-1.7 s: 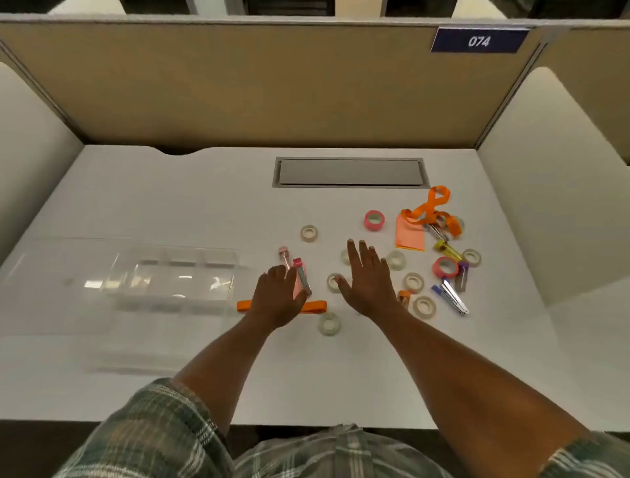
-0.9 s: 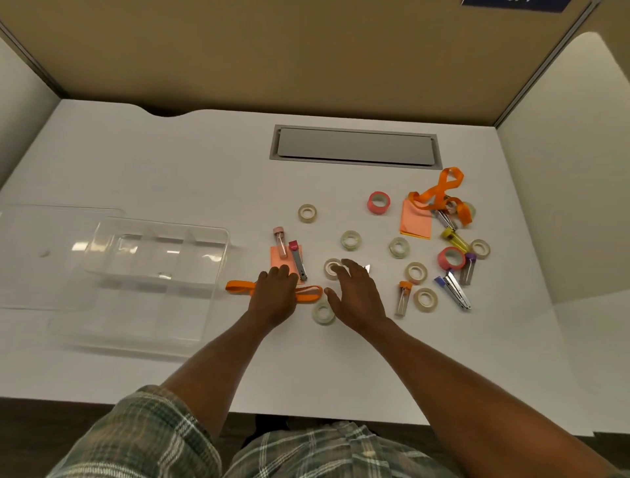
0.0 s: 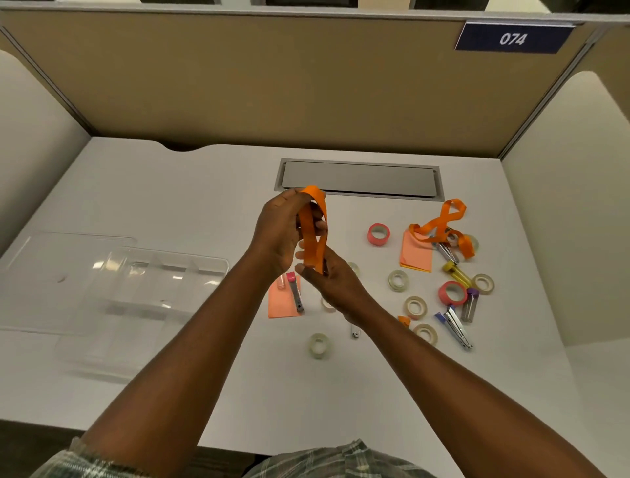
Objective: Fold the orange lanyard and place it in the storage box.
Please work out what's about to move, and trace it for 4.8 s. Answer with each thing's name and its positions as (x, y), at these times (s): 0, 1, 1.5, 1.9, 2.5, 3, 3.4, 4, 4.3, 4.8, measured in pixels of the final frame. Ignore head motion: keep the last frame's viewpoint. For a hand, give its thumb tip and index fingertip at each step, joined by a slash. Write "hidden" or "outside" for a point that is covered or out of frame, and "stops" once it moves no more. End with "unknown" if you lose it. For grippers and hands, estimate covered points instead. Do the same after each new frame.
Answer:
orange lanyard: (313, 227) (416, 215) (390, 260) (388, 262) (398, 235) (355, 207) (264, 191) (161, 188) (126, 210) (124, 196)
orange lanyard: (441, 226) (441, 226) (441, 226) (444, 221) (475, 191) (395, 205) (332, 212) (234, 217) (256, 246) (249, 182)
left hand: (308, 193)/(321, 201) (417, 223)/(426, 240) (394, 230)/(391, 246) (387, 237)/(391, 246) (401, 182)/(404, 201) (369, 146)/(365, 165) (280, 122)/(267, 139) (175, 116)/(158, 137) (149, 141)/(144, 161) (157, 192)/(143, 197)
right hand: (299, 259)/(299, 247) (414, 213)/(404, 210) (451, 238)/(461, 225) (462, 223)/(462, 224) (491, 155)/(473, 137) (393, 185)/(372, 149) (340, 254)/(326, 197) (246, 227)/(240, 231) (214, 230)/(219, 230) (233, 188)/(229, 198)

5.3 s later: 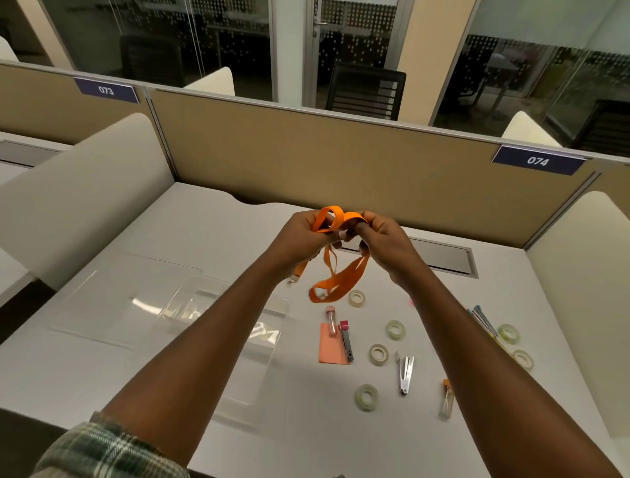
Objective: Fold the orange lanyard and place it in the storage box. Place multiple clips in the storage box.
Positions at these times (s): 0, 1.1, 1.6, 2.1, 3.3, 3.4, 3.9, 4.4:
orange lanyard: (325, 221) (285, 242) (266, 279) (219, 252) (209, 293) (208, 290) (195, 305) (195, 305)
orange lanyard: (345, 276) (307, 279) (270, 285) (220, 253) (209, 294) (208, 291) (198, 306) (198, 306)
left hand: (344, 229)/(341, 231) (280, 227)/(290, 231) (254, 241)/(253, 232) (217, 251)/(240, 260) (204, 302)/(192, 293) (203, 299)/(190, 284) (291, 312)/(289, 295) (341, 335)/(338, 318)
right hand: (356, 220)/(343, 227) (282, 261)/(281, 270) (270, 277)/(271, 271) (217, 251)/(206, 253) (219, 326)/(228, 297) (222, 324)/(231, 296) (296, 332)/(304, 309) (378, 359)/(381, 344)

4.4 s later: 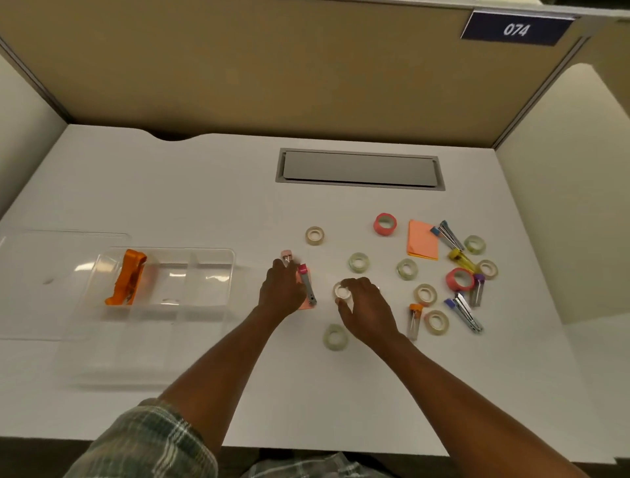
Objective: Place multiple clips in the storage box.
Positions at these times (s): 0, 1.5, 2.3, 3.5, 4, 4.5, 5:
pink-tipped metal clip: (307, 284) (338, 282) (337, 288) (166, 267) (166, 272) (166, 277) (167, 282)
white-tipped metal clip: hidden (370, 299) (364, 292) (170, 261) (172, 268) (174, 274) (176, 280)
left hand: (299, 282)/(295, 263) (335, 288)/(344, 290) (333, 278)/(347, 282) (153, 266)/(154, 264) unknown
right hand: (340, 302)/(343, 285) (364, 310)/(376, 286) (360, 276)/(349, 282) (153, 267)/(162, 255) unknown

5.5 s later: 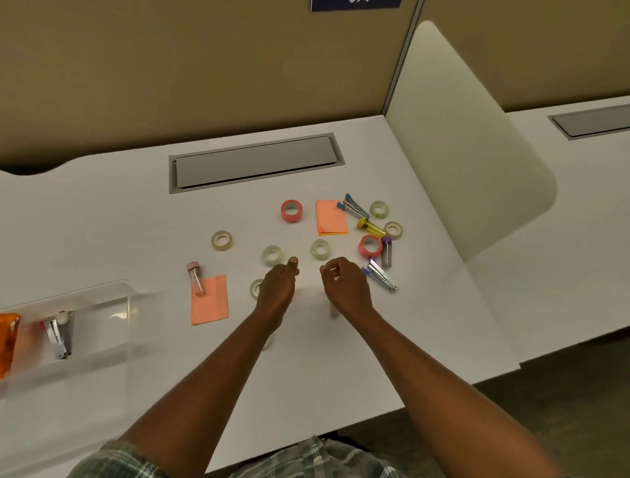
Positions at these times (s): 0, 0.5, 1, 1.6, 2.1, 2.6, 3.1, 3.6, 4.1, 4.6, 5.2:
purple-tipped metal clip: (380, 276) (372, 270) (365, 265) (325, 257) (317, 261) (308, 265) (256, 291) (138, 334) (38, 337) (34, 323) (45, 334)
light-blue-tipped metal clip: (353, 207) (353, 207) (353, 207) (353, 207) (344, 205) (338, 208) (277, 269) (159, 306) (63, 322) (59, 311) (71, 330)
small bottle with orange cap: (335, 310) (338, 288) (317, 276) (284, 289) stops
left hand: (296, 258)/(301, 274) (344, 294)/(328, 285) (337, 260)/(315, 256) (339, 251)/(342, 255) (330, 254)/(332, 260) (318, 248)/(323, 262) (234, 264)/(272, 278) (106, 311)/(145, 321) (43, 331)/(26, 340) (36, 329)/(30, 325) (50, 323)/(39, 318)
right hand: (327, 267)/(330, 270) (381, 274)/(386, 262) (368, 268)/(374, 261) (377, 219)/(376, 212) (356, 206)/(345, 197) (341, 206)/(340, 192) (271, 251)/(260, 259) (135, 299)/(134, 291) (37, 322)/(44, 307) (34, 324)/(49, 311) (46, 315)/(57, 302)

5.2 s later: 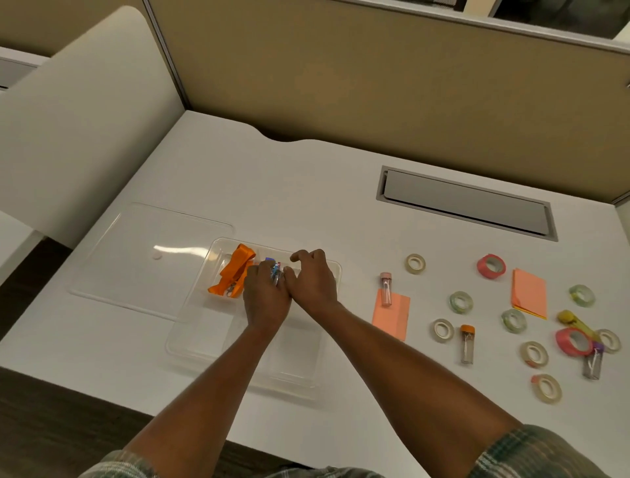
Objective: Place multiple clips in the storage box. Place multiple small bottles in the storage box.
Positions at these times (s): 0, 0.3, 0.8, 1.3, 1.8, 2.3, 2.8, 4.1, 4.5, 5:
small bottle with pink cap: (386, 289) (386, 289) (386, 289) (386, 289) (398, 305) (345, 300) (309, 289) (296, 297) stops
small bottle with orange cap: (468, 344) (468, 344) (468, 344) (468, 344) (463, 331) (395, 306) (320, 287) (320, 295) stops
left hand: (286, 274)/(276, 265) (339, 285)/(332, 270) (409, 314)/(400, 288) (400, 309)/(393, 297) (404, 314)/(405, 304) (353, 291)/(357, 292) (311, 247)/(323, 266) (492, 316)/(489, 324) (563, 349)/(550, 361) (571, 349)/(560, 359)
right hand: (290, 268)/(295, 259) (343, 277)/(345, 270) (464, 332)/(465, 326) (490, 356)/(501, 341) (471, 341)/(477, 323) (398, 298)/(393, 301) (324, 260)/(313, 268) (509, 331)/(498, 329) (587, 373)/(579, 370) (600, 359)/(608, 365)

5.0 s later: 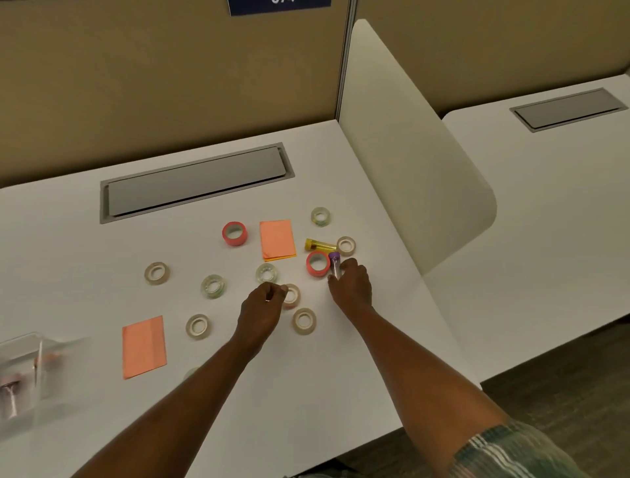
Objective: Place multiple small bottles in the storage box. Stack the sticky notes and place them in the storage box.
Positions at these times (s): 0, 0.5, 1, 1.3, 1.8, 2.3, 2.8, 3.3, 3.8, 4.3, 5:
small bottle with purple cap: (336, 264) (279, 262) (242, 279) (216, 292) (129, 335) outside (7, 375) (17, 373) stops
small yellow bottle: (320, 246) (320, 246) (309, 249) (291, 241) (168, 304) (28, 367) (20, 360) (25, 367) stops
orange sticky notes: (144, 347) (144, 347) (144, 347) (144, 347) (144, 347) (144, 347) (144, 347) (144, 347) (145, 347) (130, 312) (176, 281)
left hand: (283, 285)/(285, 297) (289, 257)/(289, 262) (249, 279)/(250, 283) (223, 291)/(225, 293) (112, 337)/(135, 334) outside outside (118, 345)/(111, 341) (129, 346)/(129, 350) (102, 327)/(102, 322) (159, 302)/(160, 304)
right hand: (332, 270)/(345, 269) (306, 264)/(306, 259) (327, 254)/(321, 249) (297, 252)/(298, 237) (152, 307)/(146, 314) outside/(9, 373) (2, 382)/(15, 373) (139, 347)/(151, 333) (148, 353)/(161, 336) (134, 307)/(132, 308) (239, 254)/(242, 253)

